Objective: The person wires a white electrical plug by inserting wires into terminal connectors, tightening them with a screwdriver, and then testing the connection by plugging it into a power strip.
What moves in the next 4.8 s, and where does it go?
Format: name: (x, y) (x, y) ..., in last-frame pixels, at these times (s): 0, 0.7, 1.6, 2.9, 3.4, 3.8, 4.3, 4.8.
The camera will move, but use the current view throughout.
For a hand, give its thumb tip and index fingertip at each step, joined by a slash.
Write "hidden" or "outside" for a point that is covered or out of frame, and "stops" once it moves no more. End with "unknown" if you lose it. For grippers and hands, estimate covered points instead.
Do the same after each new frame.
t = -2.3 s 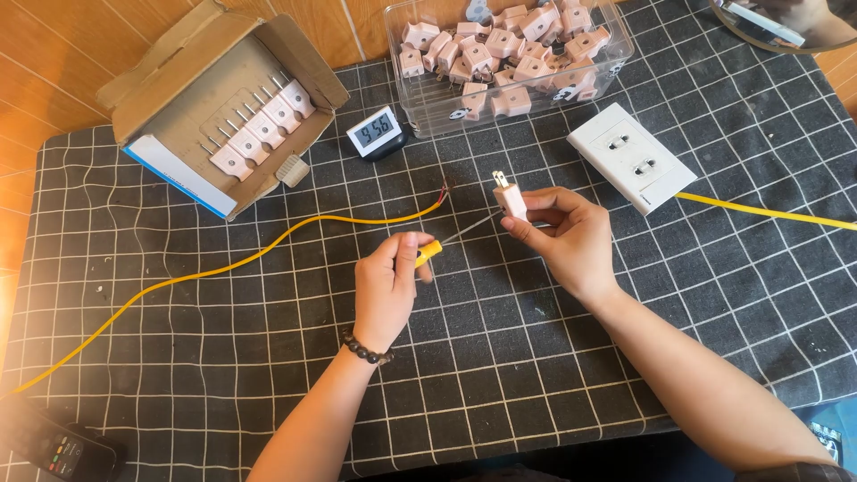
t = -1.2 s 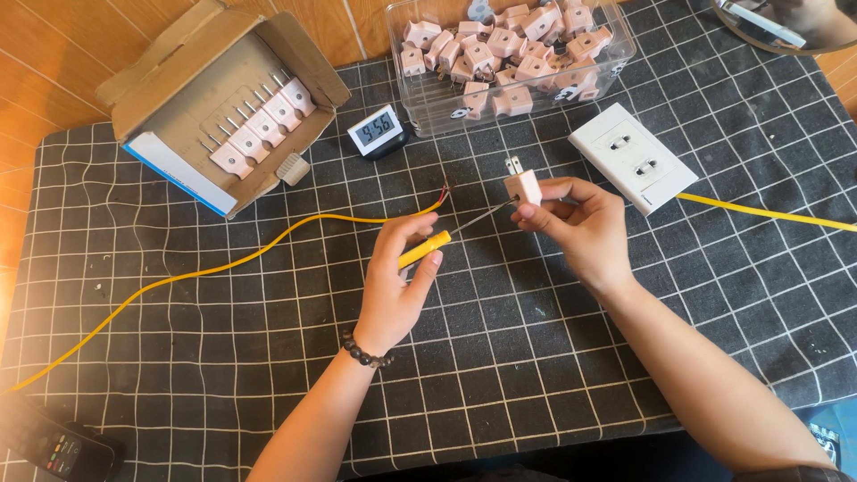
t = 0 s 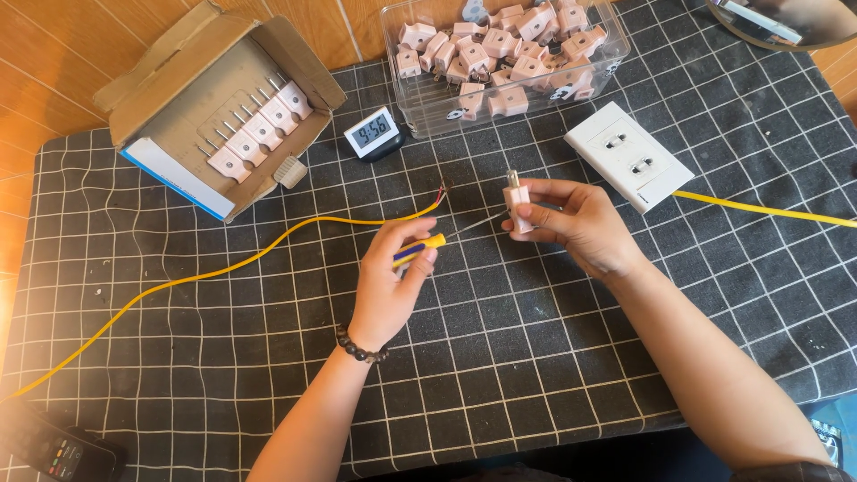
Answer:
yellow-handled screwdriver: (437, 241) (435, 247) (433, 245) (421, 250) stops
pink plug casing half: (513, 212) (508, 217) (510, 224) (488, 240) (482, 237) (542, 184) stops
pink plug casing half: (522, 208) (518, 210) (520, 219) (533, 208) (516, 233) (544, 203) (577, 167) (542, 181)
metal plug prong: (516, 178) (510, 185) (515, 195) (514, 230) stops
metal plug prong: (510, 179) (506, 187) hidden (506, 209) stops
left hand: (429, 248)/(430, 220) (434, 246)/(431, 228) (432, 248)/(428, 220) (403, 231)/(413, 232) stops
right hand: (515, 210)/(511, 187) (511, 214)/(506, 191) (513, 224)/(510, 197) (534, 220)/(508, 196) (491, 249)/(504, 237) (550, 198)/(565, 194) (593, 174)/(583, 142) (549, 191)/(540, 175)

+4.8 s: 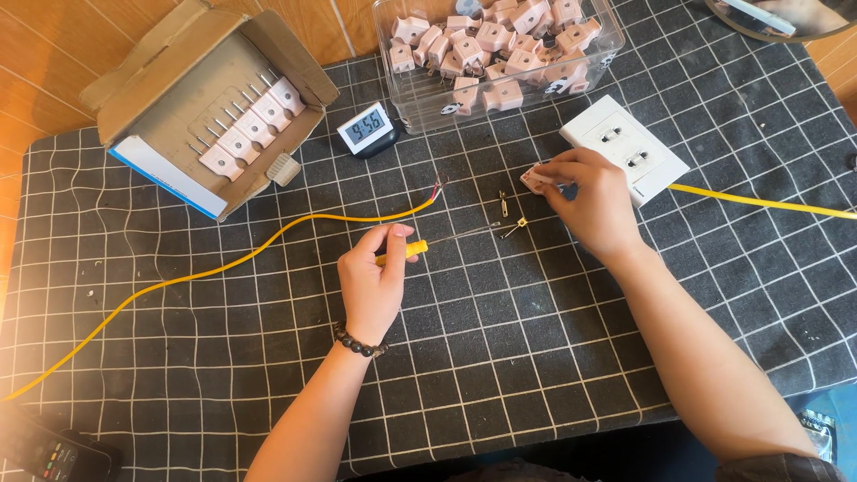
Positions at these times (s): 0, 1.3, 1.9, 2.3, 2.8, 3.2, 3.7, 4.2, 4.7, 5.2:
yellow-handled screwdriver: (420, 246) (424, 242) (426, 245) (428, 241) (429, 242) (430, 244) (442, 252) (438, 260) (424, 250) (428, 251)
metal plug prong: (516, 226) (508, 213) (510, 213) (511, 214) (512, 214) (513, 214) (521, 210) (509, 229) (526, 203) (518, 215)
left hand: (401, 229)/(411, 230) (425, 247)/(426, 232) (426, 249)/(430, 239) (418, 247)/(436, 243) (418, 250)/(438, 249) (419, 251)/(437, 254) (433, 260)/(445, 244) (422, 247)/(437, 244) (427, 259)/(424, 236) (433, 256)/(429, 240)
right hand: (548, 186)/(538, 170) (509, 206)/(502, 208) (511, 213)/(506, 211) (514, 216)/(508, 211) (514, 217)/(508, 212) (515, 217)/(509, 212) (519, 211)/(520, 207) (511, 228)/(508, 223) (528, 200)/(525, 194) (519, 219)/(515, 212)

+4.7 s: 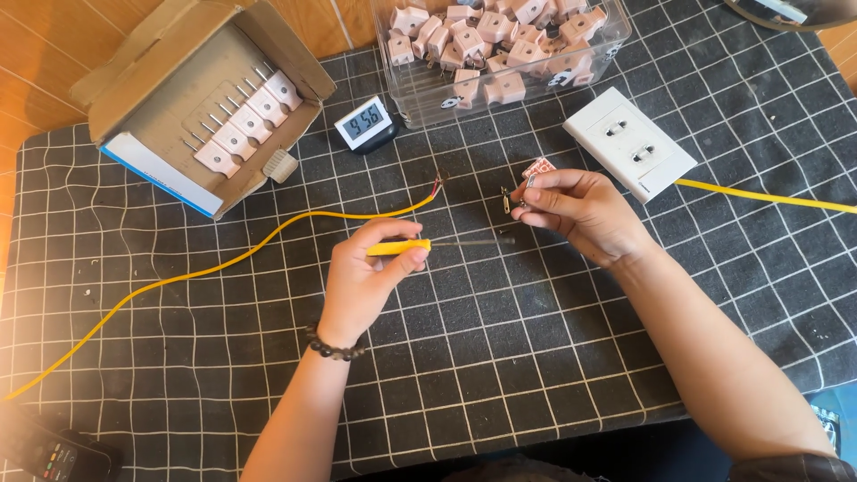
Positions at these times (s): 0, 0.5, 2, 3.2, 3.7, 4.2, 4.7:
pink plug casing half: hidden hidden hidden hidden hidden (519, 188) (535, 178)
metal plug prong: (526, 195) (518, 208) (516, 208) (512, 206) (521, 196) hidden hidden
left hand: (426, 253)/(422, 229) (431, 249)/(427, 233) (422, 244)/(427, 219) (416, 239)/(418, 214) (417, 237)/(409, 214) stops
right hand: (528, 193)/(525, 186) (519, 212)/(515, 205) (515, 208)/(517, 202) (509, 215)/(512, 203) (525, 202)/(525, 190) (524, 218)/(528, 209) (531, 199)/(506, 189)

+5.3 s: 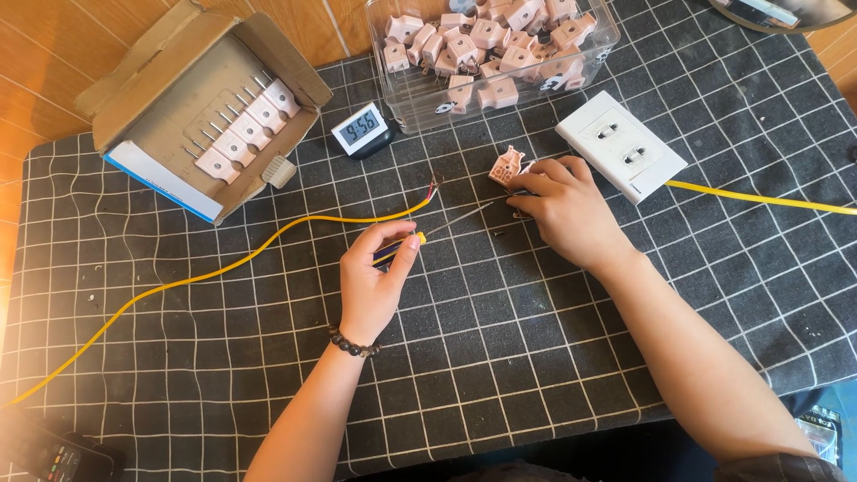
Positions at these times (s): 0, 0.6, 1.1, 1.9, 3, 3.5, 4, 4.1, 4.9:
yellow cable with stripped end: (246, 257) (246, 257) (246, 257) (246, 257) (246, 257) (246, 257) (246, 257) (246, 257) (253, 277)
left hand: (415, 236)/(414, 224) (413, 235)/(414, 226) (417, 250)/(410, 232) (424, 254)/(425, 236) (414, 245)/(423, 229) (406, 239)/(424, 237) (405, 234)/(413, 231) (409, 232)/(408, 225) (431, 247)/(429, 227)
right hand: (529, 205)/(516, 206) (515, 212)/(518, 207) (514, 208)/(511, 203) (513, 210)/(506, 203) (508, 213)/(506, 206) (507, 213)/(505, 204) (508, 203)/(508, 197) stops

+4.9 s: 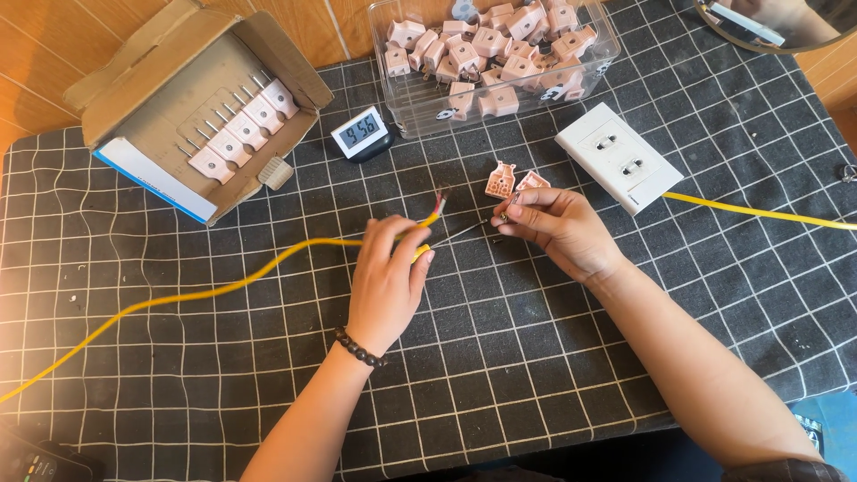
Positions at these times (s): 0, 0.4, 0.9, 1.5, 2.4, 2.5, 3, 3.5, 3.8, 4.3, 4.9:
yellow-handled screwdriver: (422, 250) (422, 250) (422, 250) (422, 250) (422, 250) (422, 250) (422, 250) (422, 250) (422, 250) (422, 249) (398, 253)
yellow cable with stripped end: (249, 278) (261, 304) (265, 302) (264, 297) (267, 293) (268, 293) (271, 292) (272, 293) (273, 301) (271, 314) (271, 312)
metal plug prong: (509, 209) (498, 226) (496, 229) (488, 232) (485, 238) (486, 238) (488, 242) (493, 246) (493, 246) (481, 247) (484, 231)
left hand: (428, 251)/(427, 232) (429, 262)/(458, 231) (430, 265)/(463, 235) (434, 266)/(475, 261) (440, 271)/(477, 269) (440, 273)/(480, 270) (444, 276)/(484, 277) (447, 281)/(488, 286) (448, 283)/(486, 280) (417, 265)/(416, 229) (390, 246)/(395, 246)
right hand: (510, 207)/(507, 206) (500, 225)/(497, 221) (499, 228)/(494, 225) (493, 233)/(487, 231) (493, 240)/(486, 235) (493, 239)/(486, 233) (492, 239)/(484, 234) (490, 250)/(482, 245) (494, 249)/(486, 242) (481, 250)/(474, 242) (488, 229)/(484, 222)

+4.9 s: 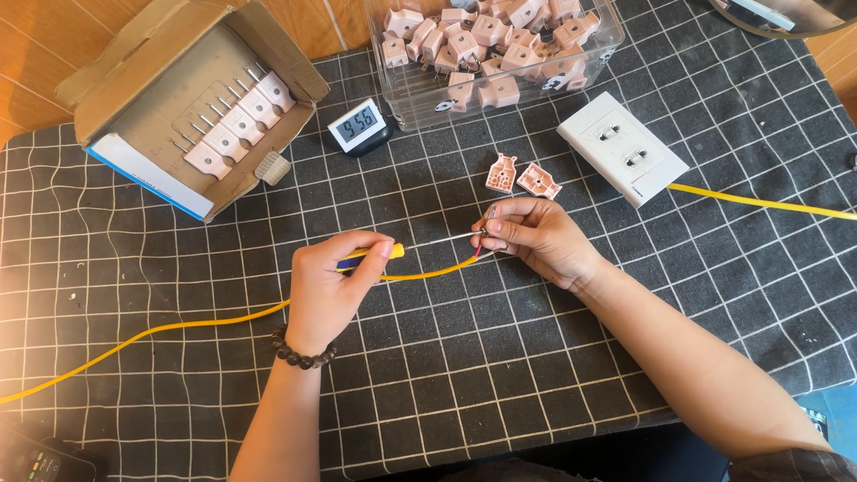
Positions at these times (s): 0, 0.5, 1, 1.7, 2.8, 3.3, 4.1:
yellow-handled screwdriver: (395, 250) (393, 250) (396, 253) (404, 250) (399, 222) (377, 230) (377, 230)
metal plug prong: hidden hidden hidden hidden hidden (526, 216) (500, 219)
metal plug prong: (485, 226) (484, 226) (484, 226) (489, 224) (485, 225) (474, 202) (479, 202)
left hand: (388, 243)/(393, 242) (380, 235)/(391, 254) (384, 238)/(393, 256) (392, 252)/(404, 240) (413, 244)/(408, 228) (440, 264)/(445, 249) (443, 266)/(453, 249)
right hand: (489, 224)/(485, 216) (487, 226)/(484, 220) (486, 226)/(484, 219) (489, 224)/(489, 218) (483, 226)/(485, 218) (529, 202)/(523, 198) (503, 214)/(503, 207)

